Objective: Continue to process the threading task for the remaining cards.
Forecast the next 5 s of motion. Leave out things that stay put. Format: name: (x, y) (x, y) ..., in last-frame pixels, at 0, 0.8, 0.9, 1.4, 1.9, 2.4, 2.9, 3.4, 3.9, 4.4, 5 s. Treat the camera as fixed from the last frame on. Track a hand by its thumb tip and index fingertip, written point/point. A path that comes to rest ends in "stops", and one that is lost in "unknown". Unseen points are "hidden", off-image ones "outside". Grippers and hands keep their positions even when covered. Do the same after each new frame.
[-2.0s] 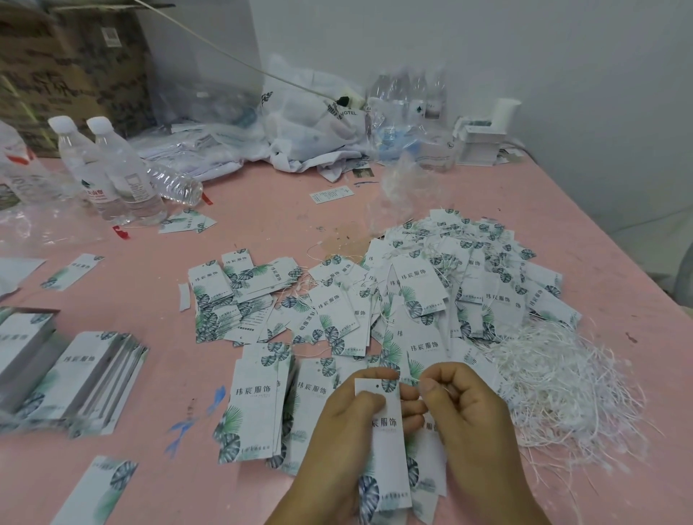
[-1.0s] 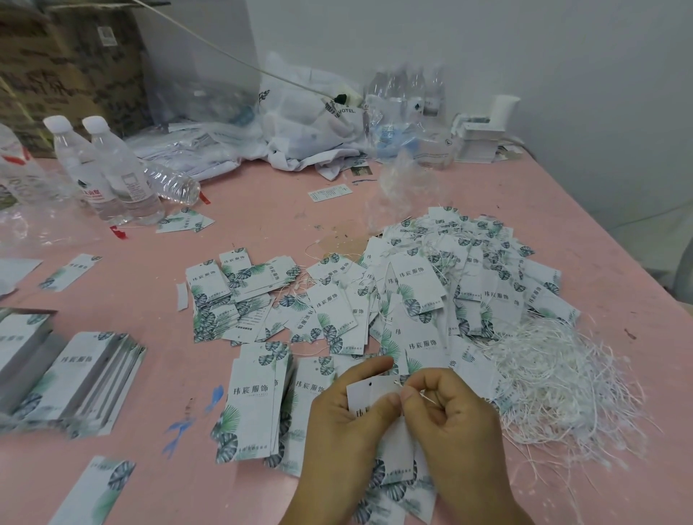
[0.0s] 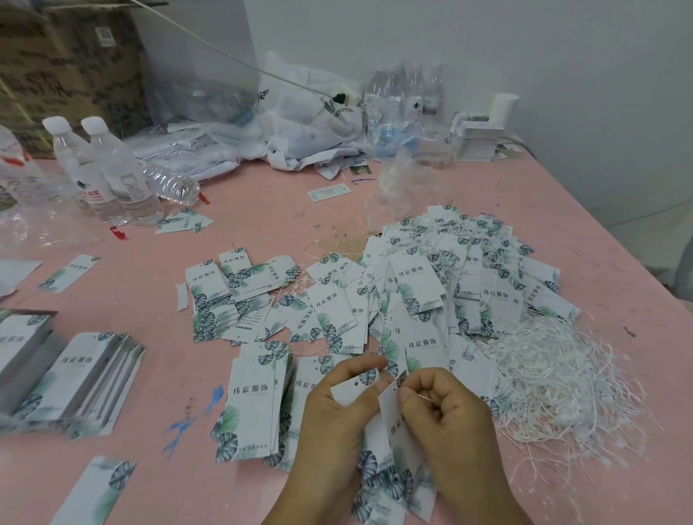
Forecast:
set of leaf-print hang tags: (390, 435) (371, 430) (378, 432) (381, 428) (389, 427) (398, 433) (397, 431) (376, 411) (387, 421) (417, 420) (417, 428)
white tag string: (426, 398) (394, 385) (397, 387) (415, 389) (419, 397) (422, 387) (383, 380) (389, 369) (392, 382) (429, 390) (415, 403)
left hand: (399, 383)/(387, 361) (379, 377)/(371, 360) (394, 381)/(380, 364) (378, 401)/(377, 377) (408, 401)/(404, 388) (389, 402)/(410, 388) (382, 368)/(390, 379) (319, 349)/(332, 352) (328, 354)/(335, 354) (402, 391)/(405, 374) (410, 401)/(416, 398)
right hand: (393, 390)/(395, 397) (432, 375)/(420, 366) (401, 392)/(398, 379) (399, 395)/(397, 388) (395, 396)/(394, 385) (399, 385)/(403, 384) (428, 369)/(423, 363) (459, 373)/(445, 367) (470, 366)/(438, 347) (453, 385)/(428, 370) (419, 396)/(413, 376)

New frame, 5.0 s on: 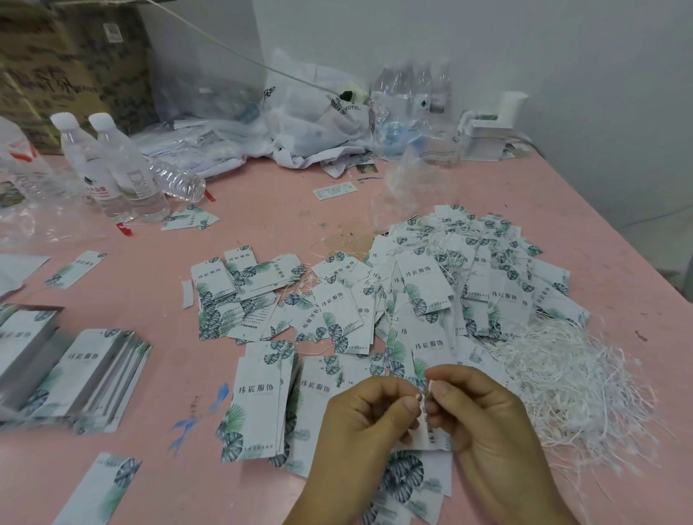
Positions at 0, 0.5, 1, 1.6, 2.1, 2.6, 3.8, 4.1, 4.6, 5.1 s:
set of leaf-print hang tags: (424, 431) (423, 435) (424, 435) (425, 433) (419, 429) (403, 450) (444, 336) (450, 249) (403, 317) (403, 317)
white tag string: (423, 406) (419, 397) (418, 401) (417, 398) (402, 397) (365, 384) hidden hidden hidden hidden
left hand: (418, 403)/(424, 400) (417, 405)/(428, 409) (417, 405)/(424, 415) (427, 411)/(425, 410) (412, 406)/(403, 404) (356, 376)/(358, 374) (404, 399)/(409, 382) (387, 394)/(400, 383) (395, 404)/(389, 394) (405, 438)/(386, 414)
right hand: (427, 399)/(421, 378) (427, 399)/(417, 381) (415, 403)/(412, 389) (422, 411)/(409, 398) (400, 443)/(384, 375) (378, 464)/(381, 408) (441, 347)/(434, 334) (453, 252)/(458, 242) (421, 456)/(422, 392) (432, 407)/(430, 390)

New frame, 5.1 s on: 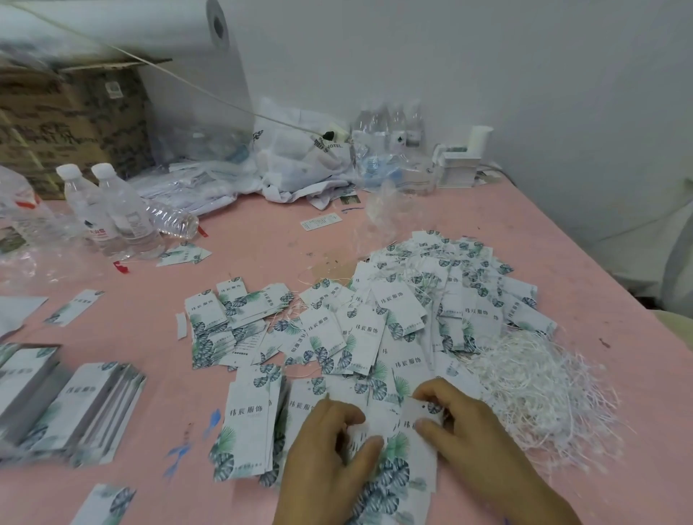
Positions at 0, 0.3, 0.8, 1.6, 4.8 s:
set of leaf-print hang tags: (418, 442) (377, 453) (354, 416) (353, 422) (352, 450)
white tag string: hidden hidden (482, 415) (484, 382) (347, 388)
left hand: (385, 447)/(368, 426) (401, 452)/(390, 399) (386, 402)/(364, 359) (361, 387)/(365, 375) unknown
right hand: (412, 418)/(408, 401) (391, 422)/(380, 405) (471, 380)/(479, 389) (492, 361)/(481, 364) (365, 406)/(358, 381)

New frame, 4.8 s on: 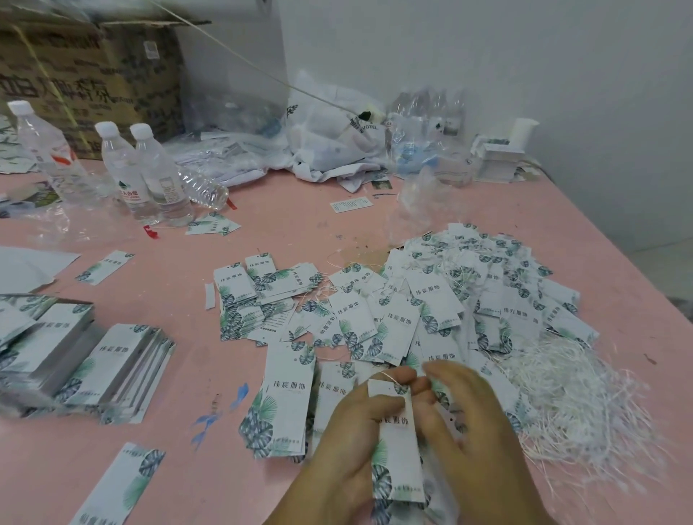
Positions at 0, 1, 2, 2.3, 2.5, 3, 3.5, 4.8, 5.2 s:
set of leaf-print hang tags: (398, 444) (395, 456) (410, 422) (409, 424) (413, 423) (413, 439) (409, 429) (401, 440) (402, 436)
white tag string: (394, 380) (432, 385) (443, 395) (441, 395) (443, 395) (433, 390) (397, 378) (425, 408) (440, 401)
right hand: (414, 401)/(405, 373) (461, 357)/(442, 339) (419, 384)/(416, 378) (418, 387)/(419, 383) (421, 390)/(420, 386) (417, 394)/(421, 399) (455, 376)/(446, 374) (407, 407)/(413, 405) (412, 399)/(419, 402)

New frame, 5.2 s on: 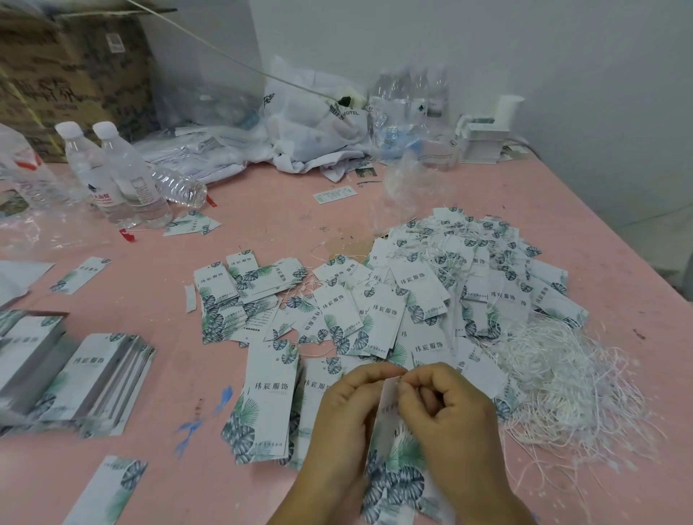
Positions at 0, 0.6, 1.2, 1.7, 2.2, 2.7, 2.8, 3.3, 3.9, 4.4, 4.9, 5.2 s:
set of leaf-print hang tags: (387, 431) (396, 410) (398, 401) (387, 396) (412, 390) (407, 388) (406, 388) (404, 386) (401, 397) (403, 399) (401, 395) (407, 385)
white tag string: (424, 392) (394, 370) (396, 365) (409, 400) (422, 390) (410, 381) (407, 382) (412, 374) (405, 380) (403, 385) (404, 393) (389, 377)
left hand: (400, 392)/(409, 378) (374, 364)/(383, 368) (329, 349)/(338, 350) (367, 352)/(363, 354) (415, 401)/(412, 379) (404, 386)/(407, 386) (402, 386)/(405, 389) (397, 381)/(396, 379) (405, 390)/(403, 387) (415, 392)/(405, 391) (407, 393)/(401, 401) (393, 382)/(387, 382)
right hand: (397, 391)/(403, 395) (414, 371)/(406, 374) (468, 358)/(455, 345) (432, 375)/(427, 368) (422, 386)/(420, 361) (416, 390)/(414, 376) (407, 386)/(411, 374) (426, 375)/(424, 362) (411, 385)/(410, 370) (409, 399)/(402, 384) (398, 406)/(402, 388) (418, 385)/(420, 339)

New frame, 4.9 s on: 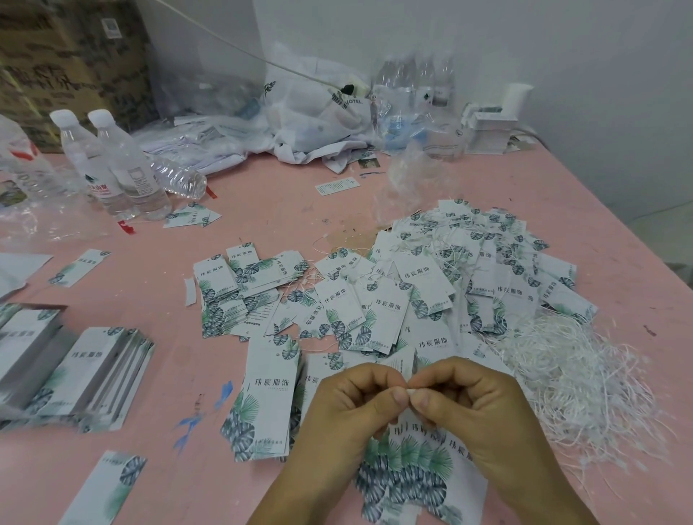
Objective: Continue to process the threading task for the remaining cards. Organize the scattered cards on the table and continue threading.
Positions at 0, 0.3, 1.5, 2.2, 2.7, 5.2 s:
set of leaf-print hang tags: (406, 395) (413, 384) (416, 381) (458, 268) (441, 260) (441, 260)
white tag string: (409, 392) (393, 376) (376, 362) hidden hidden hidden
left hand: (412, 392)/(406, 400) (398, 381)/(391, 381) (377, 362)/(381, 365) (387, 382)/(403, 374) (375, 372)/(387, 361) unknown
right hand: (403, 406)/(407, 387) (424, 384)/(426, 336) (409, 381)/(395, 358) (459, 271)/(449, 267) (459, 330)/(451, 315) unknown

